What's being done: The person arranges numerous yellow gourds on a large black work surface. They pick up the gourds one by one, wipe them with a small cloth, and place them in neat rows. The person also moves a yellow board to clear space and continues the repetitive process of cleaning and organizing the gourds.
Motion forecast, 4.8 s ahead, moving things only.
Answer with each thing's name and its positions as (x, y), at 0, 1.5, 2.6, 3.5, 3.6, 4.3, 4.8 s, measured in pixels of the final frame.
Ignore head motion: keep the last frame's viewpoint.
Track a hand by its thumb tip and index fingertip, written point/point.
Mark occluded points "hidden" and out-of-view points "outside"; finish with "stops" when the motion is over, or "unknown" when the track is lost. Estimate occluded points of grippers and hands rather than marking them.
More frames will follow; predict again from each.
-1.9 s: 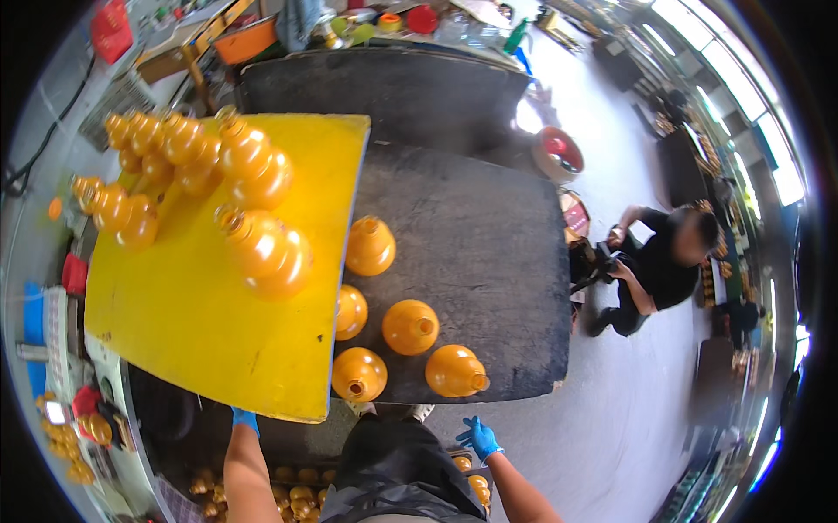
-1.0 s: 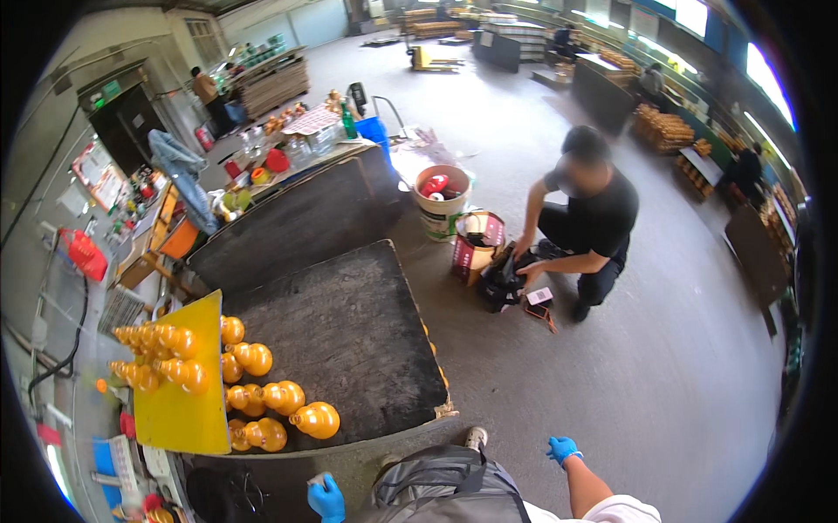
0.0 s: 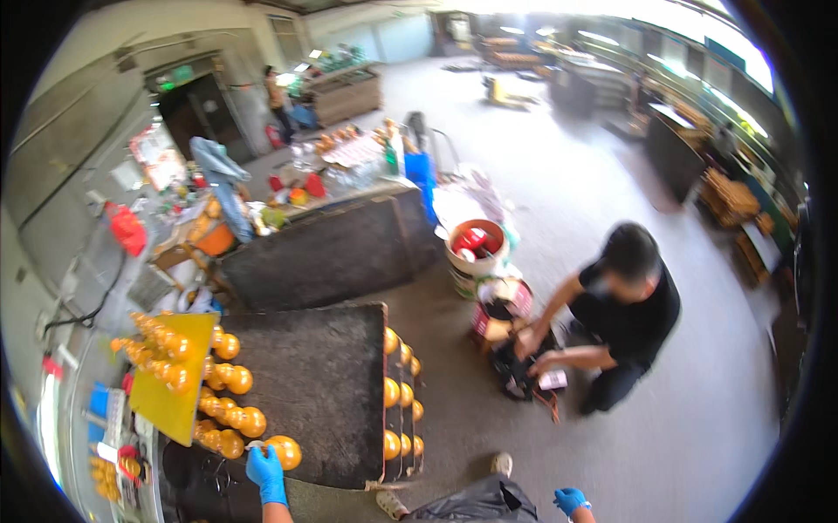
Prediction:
yellow gourd: (280, 452) hidden (365, 320) (356, 314) (362, 312) stops
left hand: (271, 447)/(264, 447) (329, 333)/(323, 342) (366, 325)/(370, 330) (360, 315)/(373, 317) (360, 316)/(374, 318) (350, 311)/(362, 318) (205, 328)/(200, 331)
right hand: (556, 493)/(555, 498) (446, 266)/(450, 271) (394, 227)/(394, 230) (299, 265)/(303, 264) (300, 267)/(304, 266) (285, 280)/(288, 279) (193, 296)/(189, 301)

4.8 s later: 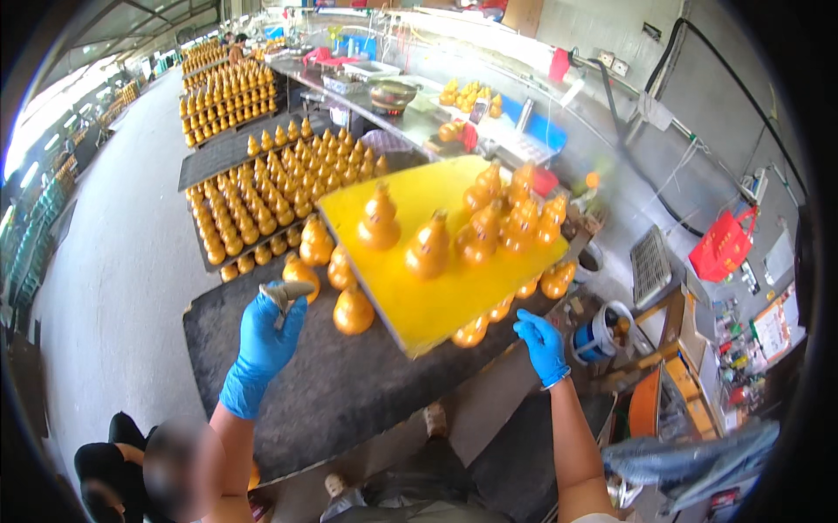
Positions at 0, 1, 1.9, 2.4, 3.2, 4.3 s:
yellow gourd: (378, 220) (378, 220) (332, 404) (316, 494) (284, 481) (271, 461)
yellow gourd: (428, 247) (428, 247) (359, 390) (318, 442) (305, 443) (290, 452)
yellow gourd: (484, 191) (482, 187) (466, 206) (448, 252) (340, 423) (347, 423)
yellow gourd: (479, 235) (479, 235) (499, 245) (498, 300) (411, 426) (416, 420)
left hand: (297, 304)/(305, 293) (421, 205)/(405, 192) (374, 376)/(357, 368) (318, 439)/(308, 440) (305, 434)/(296, 437) (245, 434)/(240, 427)
right hand: (521, 331)/(521, 318) (476, 171)/(490, 176) (510, 151)/(515, 162) (474, 221)/(467, 208) (356, 422)/(342, 412) (365, 421)/(348, 402)

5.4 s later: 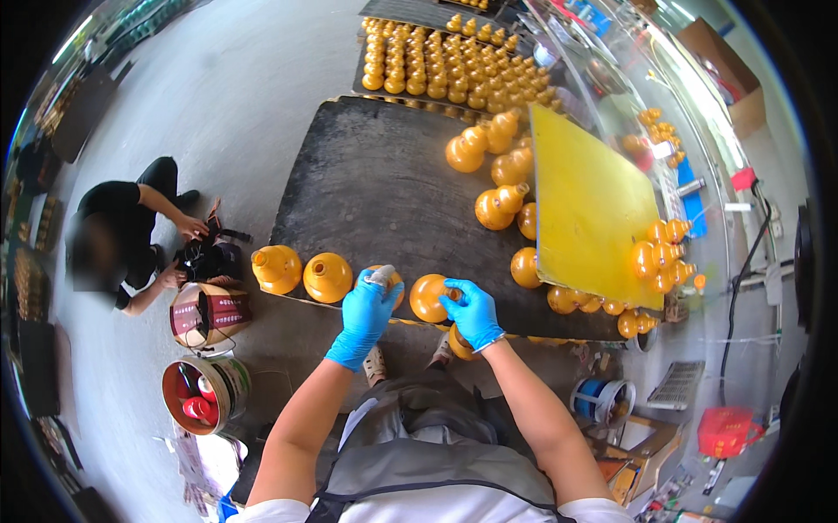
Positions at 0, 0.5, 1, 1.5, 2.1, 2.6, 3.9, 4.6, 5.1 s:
yellow gourd: (462, 341) (459, 339) (472, 312) (462, 308) (480, 309) stops
yellow gourd: (648, 258) (648, 258) (648, 258) (648, 258) (648, 258) (648, 258) (654, 315) (520, 316) (517, 314)
yellow gourd: (666, 233) (666, 233) (666, 233) (666, 233) (666, 233) (666, 233) (670, 242) (633, 346) (587, 348)
yellow gourd: (672, 276) (672, 276) (672, 276) (672, 276) (672, 276) (672, 276) (680, 287) (655, 375) (610, 381)
left hand: (399, 287)/(390, 270) (389, 290)/(381, 267) (312, 338)/(317, 326) (338, 340)/(346, 330) (445, 345)/(448, 325) (461, 346)/(459, 326) (675, 295)/(680, 281) (542, 319)/(537, 313) (542, 331)/(531, 309)
right hand: (441, 299)/(446, 284) (461, 294)/(470, 277) (500, 277)/(497, 269) (498, 275)/(495, 273) (556, 319)/(562, 304) (690, 251)/(691, 245) (688, 234)/(689, 230) (661, 354)/(664, 339) (608, 357)/(611, 345)

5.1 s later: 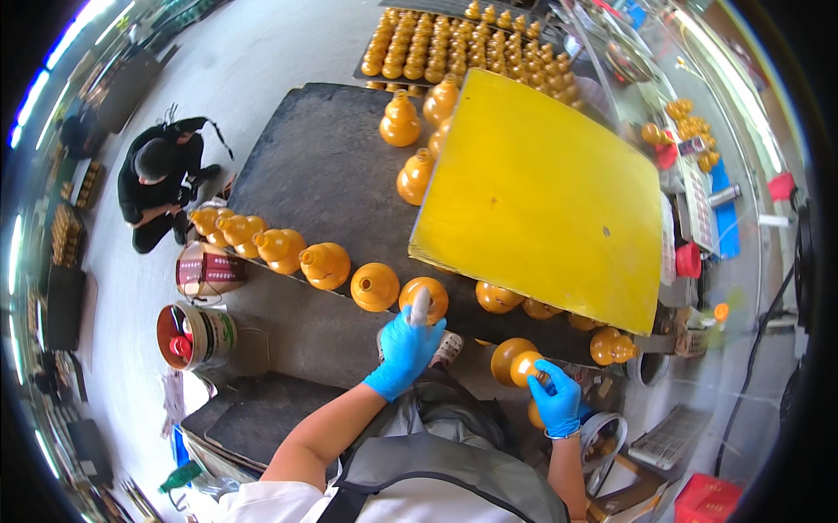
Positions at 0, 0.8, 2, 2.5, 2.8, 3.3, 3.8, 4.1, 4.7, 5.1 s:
yellow gourd: (517, 362) (514, 366) (521, 353) (483, 330) (471, 316) stops
yellow gourd: (538, 413) (534, 416) hidden (544, 361) (533, 351) (531, 338) (515, 329) (515, 331) stops
left hand: (440, 323)/(424, 294) (386, 309)/(347, 281) (500, 295)/(486, 283) (467, 352)/(468, 346) (464, 341)/(463, 334) (454, 345)/(452, 333) (441, 348)/(446, 341) (449, 366)/(453, 364) (496, 362)/(489, 344) (500, 361)/(492, 342)
right hand: (532, 380)/(540, 365) (530, 384)/(538, 368) (532, 371)/(540, 355) (491, 348)/(497, 331) (474, 332)/(480, 316) (558, 330)/(553, 319) (542, 323)/(535, 316) (545, 325)/(536, 319) (533, 304)/(538, 298) (535, 307)/(535, 304)

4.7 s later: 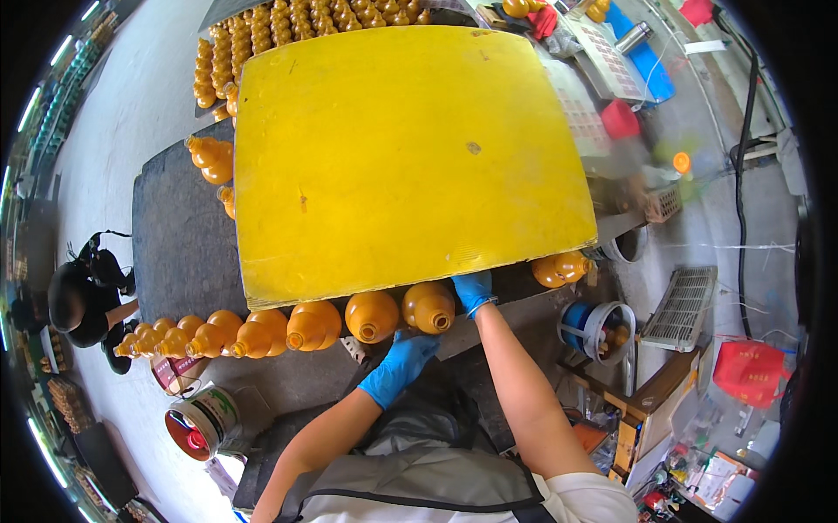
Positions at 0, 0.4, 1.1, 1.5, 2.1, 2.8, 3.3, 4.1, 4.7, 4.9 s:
yellow gourd: (559, 268) (559, 268) (559, 268) (559, 268) (559, 268) (559, 268) (559, 268) (556, 265) (508, 292) (485, 290)
left hand: (431, 340)/(420, 321) (435, 337)/(422, 316) (431, 352)/(437, 348) (322, 395)/(331, 383) (162, 365)/(145, 335) (215, 368)/(202, 340) (299, 369)/(310, 342) (451, 355)/(473, 322) (479, 365)/(489, 353) (475, 368)/(479, 356)
right hand: (443, 261)/(449, 249) (446, 263)/(449, 256) (460, 270)/(457, 280) (463, 286)/(448, 291) (481, 287)/(460, 293) (488, 291)/(469, 297) (483, 311)/(462, 312) (568, 264)/(585, 250) (525, 303)/(540, 284) (498, 305)/(512, 284)

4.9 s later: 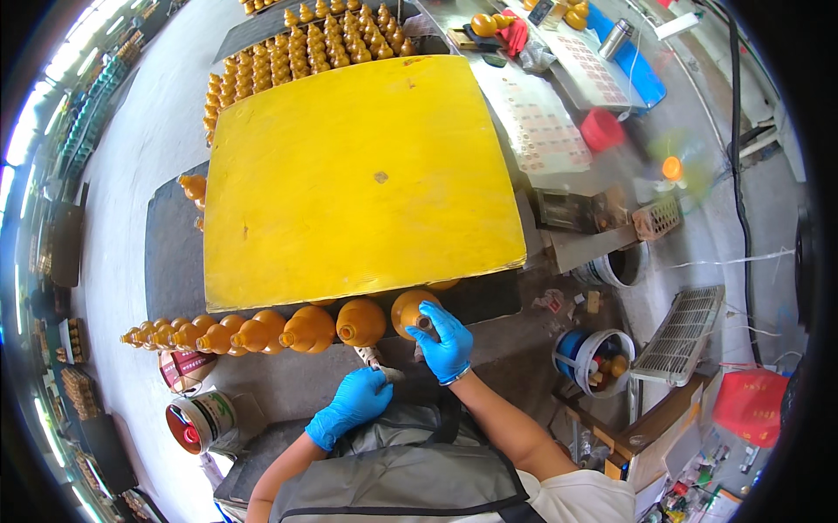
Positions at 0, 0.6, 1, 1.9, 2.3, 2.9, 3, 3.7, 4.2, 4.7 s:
yellow board: (360, 186) (360, 186) (360, 186) (360, 186) (360, 186) (360, 186) (360, 186) (360, 186) (351, 173) (320, 182)
yellow gourd: (444, 284) (444, 284) (444, 284) (455, 286) (461, 303) (461, 305) stops
left hand: (390, 386)/(399, 376) (405, 376)/(400, 368) (413, 341)/(411, 327) (410, 341)/(418, 334) (407, 339)/(412, 331) (413, 380)/(418, 360) (402, 381)/(407, 359) (302, 342)/(308, 323) (298, 286)/(306, 281) (273, 309)/(288, 292)
right hand: (411, 328)/(426, 308) (400, 323)/(415, 306) (395, 324)/(413, 308) (441, 287)/(459, 264) (454, 318)/(479, 286) (452, 317)/(481, 290) (452, 317)/(480, 291) (477, 314)/(504, 280) (521, 178)/(514, 202) (553, 177)/(541, 189)

